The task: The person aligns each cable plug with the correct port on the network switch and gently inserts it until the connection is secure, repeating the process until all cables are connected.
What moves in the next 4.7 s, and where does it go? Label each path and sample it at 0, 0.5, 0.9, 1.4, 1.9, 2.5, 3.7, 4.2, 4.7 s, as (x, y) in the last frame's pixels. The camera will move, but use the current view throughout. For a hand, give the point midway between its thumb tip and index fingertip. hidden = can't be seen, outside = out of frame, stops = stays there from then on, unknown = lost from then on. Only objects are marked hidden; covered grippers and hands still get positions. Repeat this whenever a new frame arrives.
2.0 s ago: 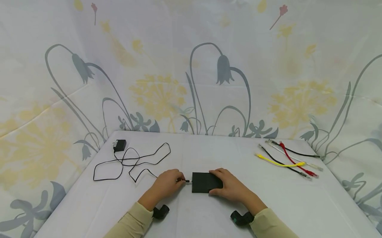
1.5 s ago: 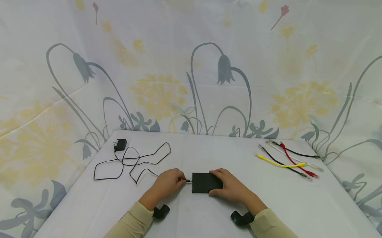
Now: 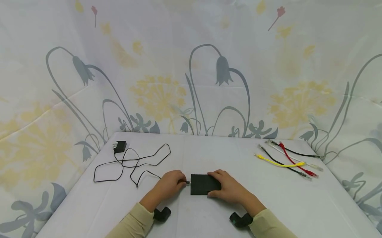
black network switch: (207, 184) (207, 184) (207, 185) (206, 185) (206, 185) (203, 184) (200, 184) (194, 185) (191, 180)
left hand: (188, 183) (189, 183) (189, 183) (189, 183) (189, 183) (189, 180) (191, 177) (185, 173) (191, 177)

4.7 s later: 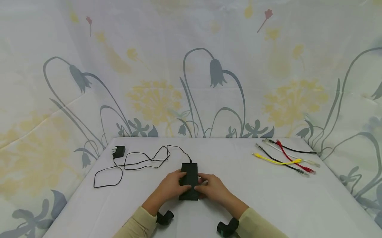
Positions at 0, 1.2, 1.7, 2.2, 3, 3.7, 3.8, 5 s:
black network switch: (189, 181) (177, 168) stops
left hand: (190, 178) (183, 173) stops
right hand: (197, 180) (184, 167) (185, 170) (191, 168) (213, 157) (231, 151) (232, 151) (253, 150)

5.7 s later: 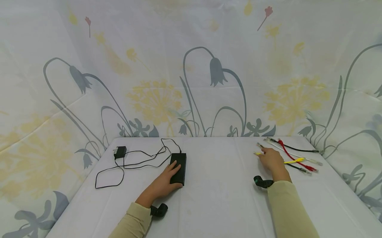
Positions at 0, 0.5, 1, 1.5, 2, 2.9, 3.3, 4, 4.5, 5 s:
yellow ethernet cable: (285, 163) (285, 164) (286, 164) (284, 162) (278, 164) (255, 163) (248, 163) (238, 165) (232, 167) (226, 170)
right hand: (261, 153) (262, 156) (262, 154) (259, 149) (251, 149) (236, 155) (230, 158) (223, 162) (218, 165) (212, 169)

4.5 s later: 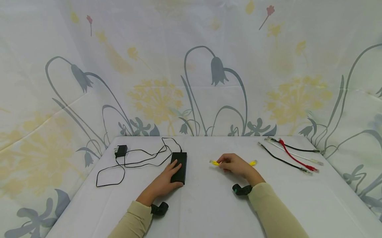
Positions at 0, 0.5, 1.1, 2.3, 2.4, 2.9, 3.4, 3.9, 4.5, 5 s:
yellow ethernet cable: (233, 166) (227, 169) (221, 171) (214, 175) (214, 175) (211, 176) stops
right hand: (219, 165) (213, 168) (207, 171) (200, 176) (199, 176) (197, 177) (196, 177) stops

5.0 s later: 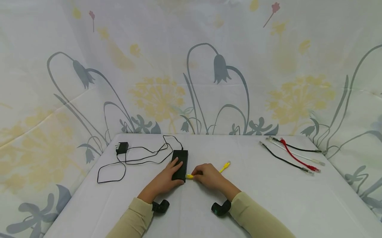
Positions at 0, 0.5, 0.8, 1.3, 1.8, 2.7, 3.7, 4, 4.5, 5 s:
right hand: (194, 176) (194, 176) (193, 176) (193, 176) (194, 176) (202, 171) (220, 156) (228, 152) (239, 149) (248, 148)

